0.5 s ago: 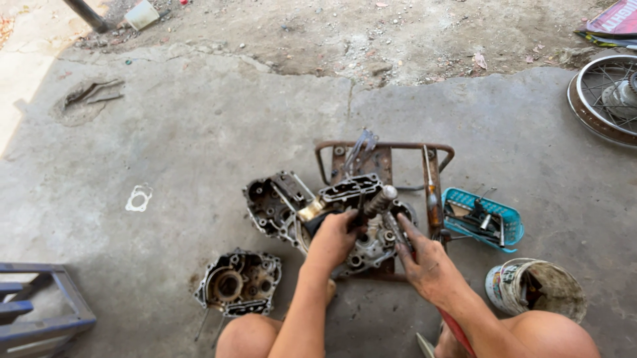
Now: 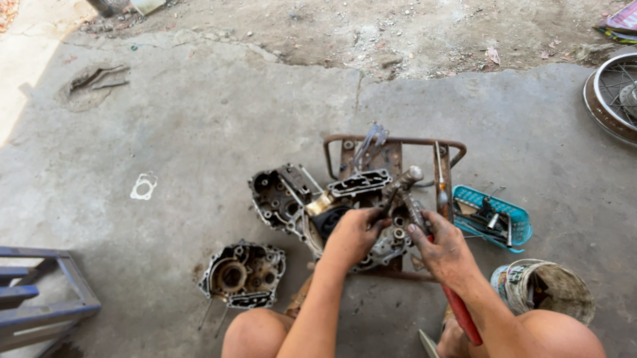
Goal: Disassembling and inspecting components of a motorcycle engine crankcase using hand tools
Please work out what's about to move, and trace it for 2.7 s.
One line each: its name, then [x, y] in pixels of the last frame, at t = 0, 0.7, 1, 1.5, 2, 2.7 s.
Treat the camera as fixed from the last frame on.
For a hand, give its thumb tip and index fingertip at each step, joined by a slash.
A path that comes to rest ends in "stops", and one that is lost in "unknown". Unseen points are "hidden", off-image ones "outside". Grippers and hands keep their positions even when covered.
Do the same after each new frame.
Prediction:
red-handled ball-peen hammer: [434, 249] [450, 264] [452, 271] [451, 259] [471, 278] [454, 257]
dark steel rod: [379, 214] [435, 223] [443, 224] [440, 222] [483, 242] [460, 229]
left hand: [384, 227]/[385, 217] [436, 227]/[438, 229] [439, 232]/[443, 236] [439, 228]/[451, 231] [477, 249]/[488, 257] [464, 247]/[453, 237]
right hand: [406, 235]/[412, 216] [440, 226]/[438, 216] [444, 241]/[450, 220] [439, 255]/[453, 230] [463, 272]/[480, 253] [447, 250]/[463, 239]

